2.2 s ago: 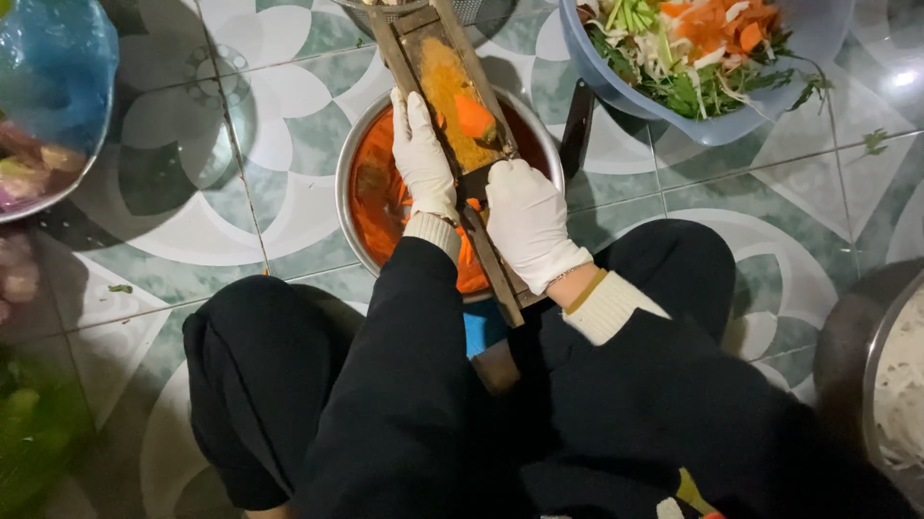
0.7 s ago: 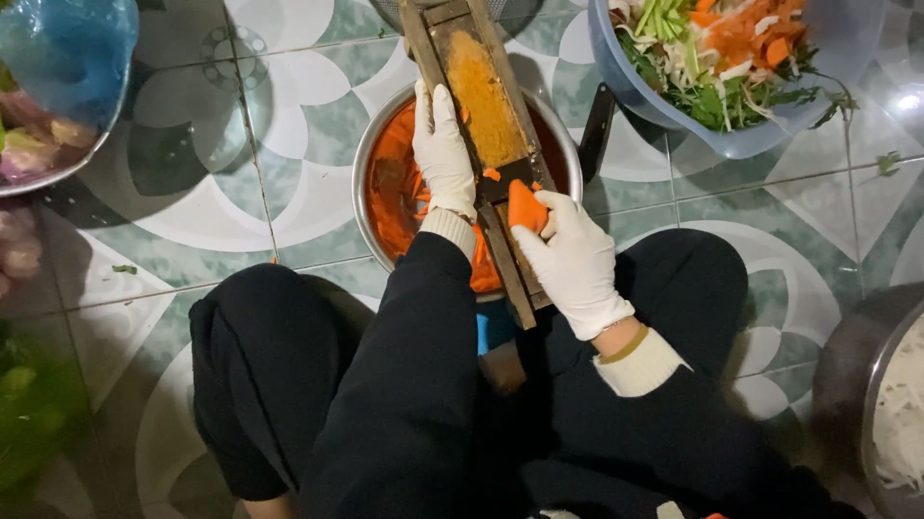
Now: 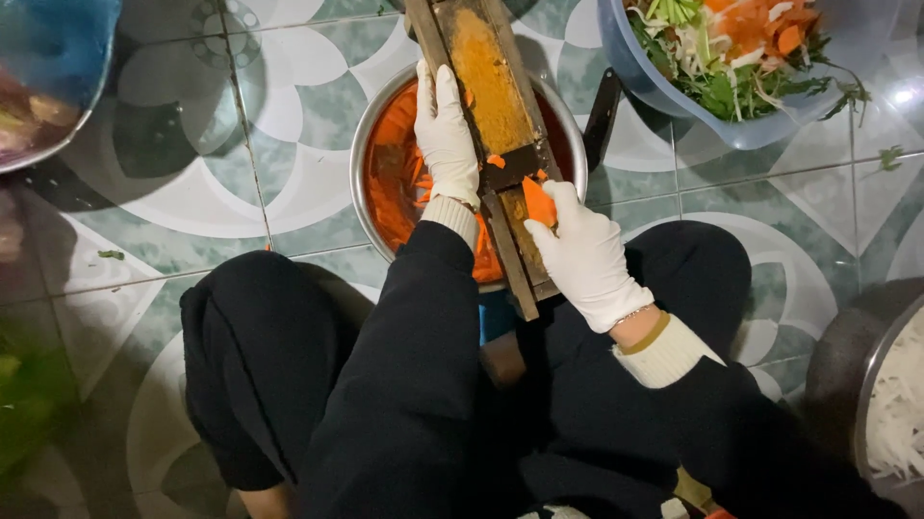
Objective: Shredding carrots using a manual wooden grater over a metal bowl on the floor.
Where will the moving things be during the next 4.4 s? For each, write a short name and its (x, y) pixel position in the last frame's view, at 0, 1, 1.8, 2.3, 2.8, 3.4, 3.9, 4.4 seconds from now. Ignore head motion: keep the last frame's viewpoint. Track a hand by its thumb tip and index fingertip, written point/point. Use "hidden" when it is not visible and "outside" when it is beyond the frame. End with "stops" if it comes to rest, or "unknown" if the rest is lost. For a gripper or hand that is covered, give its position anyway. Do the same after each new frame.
short carrot stub: (539, 203) (525, 170) (558, 188) (526, 178) (533, 109) (519, 185) (511, 129) (512, 131)
left hand: (445, 76)/(426, 60) (444, 73)/(424, 55) (450, 76)/(432, 59) (445, 76)/(429, 57) (450, 77)/(432, 60) (450, 75)/(429, 57) (465, 61)/(438, 51) (499, 156)/(517, 107)
right hand: (537, 226)/(549, 185) (522, 191)/(546, 164) (566, 213)/(558, 170) (525, 203)/(532, 153) (532, 130)/(532, 89) (517, 191)/(522, 162) (512, 168)/(518, 105) (604, 182)/(623, 126)

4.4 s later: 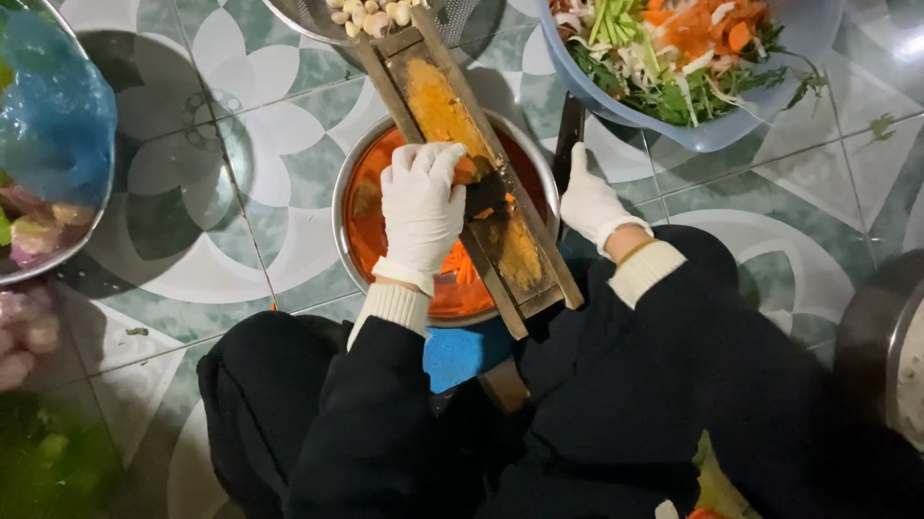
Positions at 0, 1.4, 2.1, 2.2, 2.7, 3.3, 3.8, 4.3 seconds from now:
short carrot stub: (465, 169) (532, 270) (504, 298) (494, 297) hidden hidden hidden hidden
knife with wooden handle: (569, 141) (561, 291) (555, 323) (529, 304) (739, 106) (700, 56) (702, 96) (702, 96)
long peeled carrot: hidden hidden hidden hidden hidden (416, 245) (435, 261) (531, 280)
left hand: (458, 193)/(464, 148) (544, 291)/(537, 255) (526, 313)/(506, 277) (514, 315)/(496, 277) (418, 248)/(424, 228) (414, 267)/(388, 266) (459, 325)/(450, 315) (422, 135)/(388, 114)
right hand: (570, 199)/(581, 144) (579, 307)/(549, 248) (550, 299)/(525, 280) (548, 293)/(519, 273) (746, 14)/(727, 32) (721, 105)/(724, 66) (433, 297)/(434, 247) (540, 311)/(530, 256)

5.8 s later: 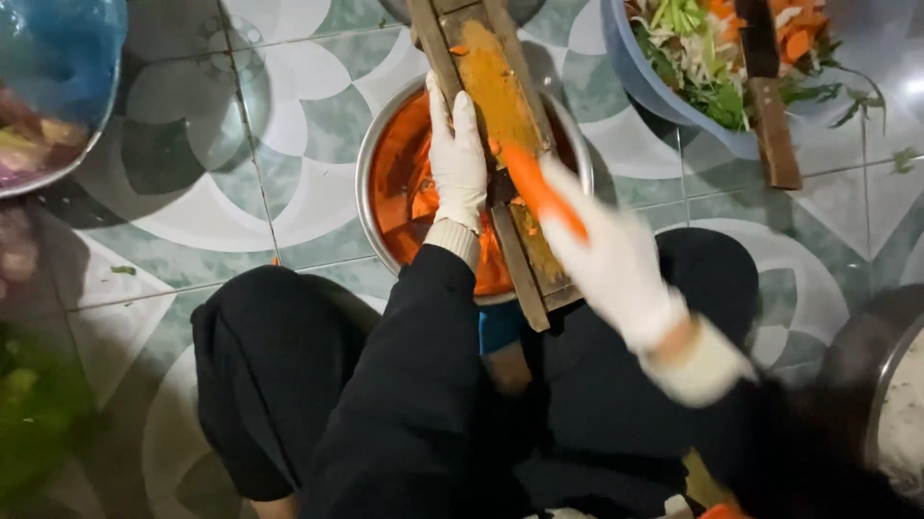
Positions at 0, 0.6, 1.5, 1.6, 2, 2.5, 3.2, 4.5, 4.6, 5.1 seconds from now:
long peeled carrot: (541, 190) (520, 92) (549, 198) (565, 255) (526, 182) (509, 136) (549, 225) (546, 233) (526, 198) (576, 218)
right hand: (551, 225)/(551, 168) (526, 112)/(529, 65) (551, 225)/(553, 168) (570, 289)/(574, 230) (529, 211)/(532, 151) (516, 150)/(516, 113) (556, 248)/(560, 190) (546, 247)/(547, 198) (526, 208)/(524, 160) (614, 200)/(566, 191)

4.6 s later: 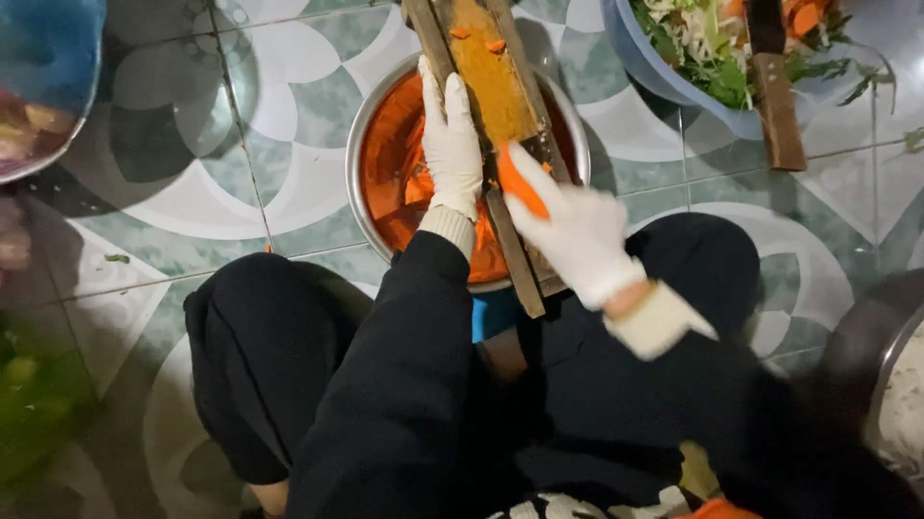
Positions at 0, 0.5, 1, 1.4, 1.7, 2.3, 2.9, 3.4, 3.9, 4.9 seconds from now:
long peeled carrot: (520, 182) (570, 201) (527, 213) (527, 186) (528, 197) (537, 208) (539, 217) (523, 95) (557, 208) hidden
right hand: (520, 191)/(518, 141) (609, 183)/(561, 174) (520, 221)/(522, 162) (519, 191)/(520, 127) (515, 209)/(527, 143) (529, 218)/(538, 160) (528, 231)/(543, 172) (530, 88)/(520, 56) (554, 231)/(563, 180) (466, 82)/(482, 82)

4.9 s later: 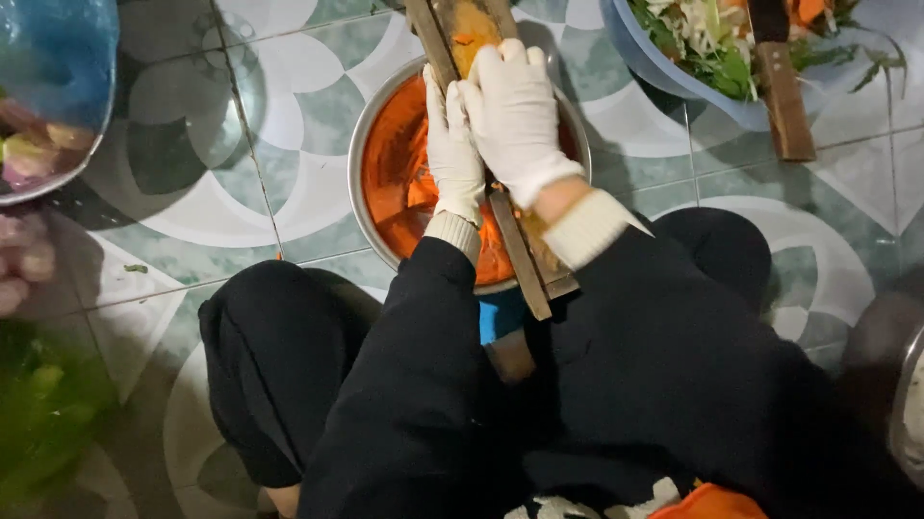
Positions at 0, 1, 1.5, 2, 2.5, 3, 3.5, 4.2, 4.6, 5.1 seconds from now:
long peeled carrot: hidden (540, 199) (528, 200) (542, 196) (521, 161) (507, 154) (496, 153) (533, 223) (533, 189) (542, 216)
right hand: (462, 82)/(478, 80) (554, 215)/(545, 169) (540, 226)/(548, 181) (543, 226)/(545, 170) (525, 191)/(526, 134) (517, 187)/(525, 137) (495, 178)/(490, 117) (538, 255)/(535, 195) (540, 226)/(530, 164) (553, 257)/(545, 189)

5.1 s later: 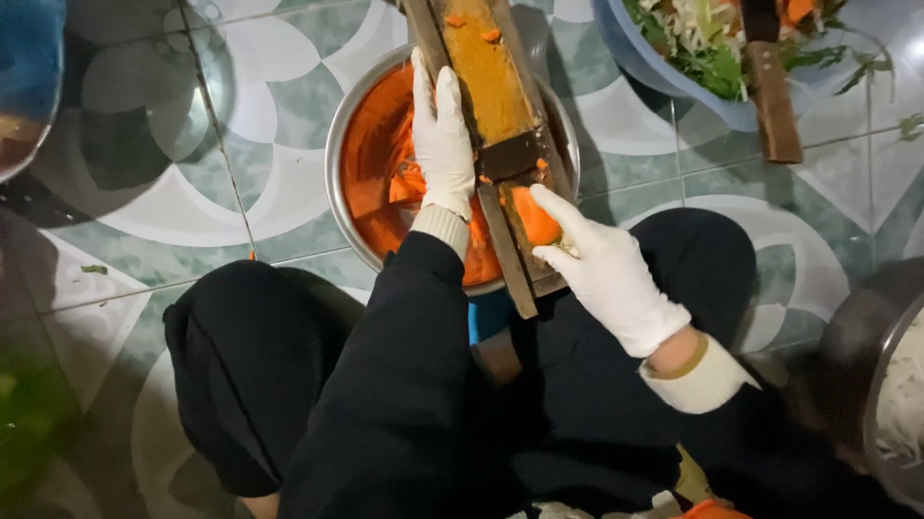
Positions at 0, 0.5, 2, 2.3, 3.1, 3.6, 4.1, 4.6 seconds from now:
long peeled carrot: (536, 216) (513, 185) (536, 201) (526, 196) (489, 110) (525, 200) (508, 158) (478, 97)
right hand: (546, 258)/(539, 189) (499, 222)/(492, 174) (538, 224)/(549, 180) (525, 228)/(532, 171) (489, 129)/(501, 105) (529, 232)/(535, 180) (510, 188)/(511, 139) (485, 120)/(486, 83)

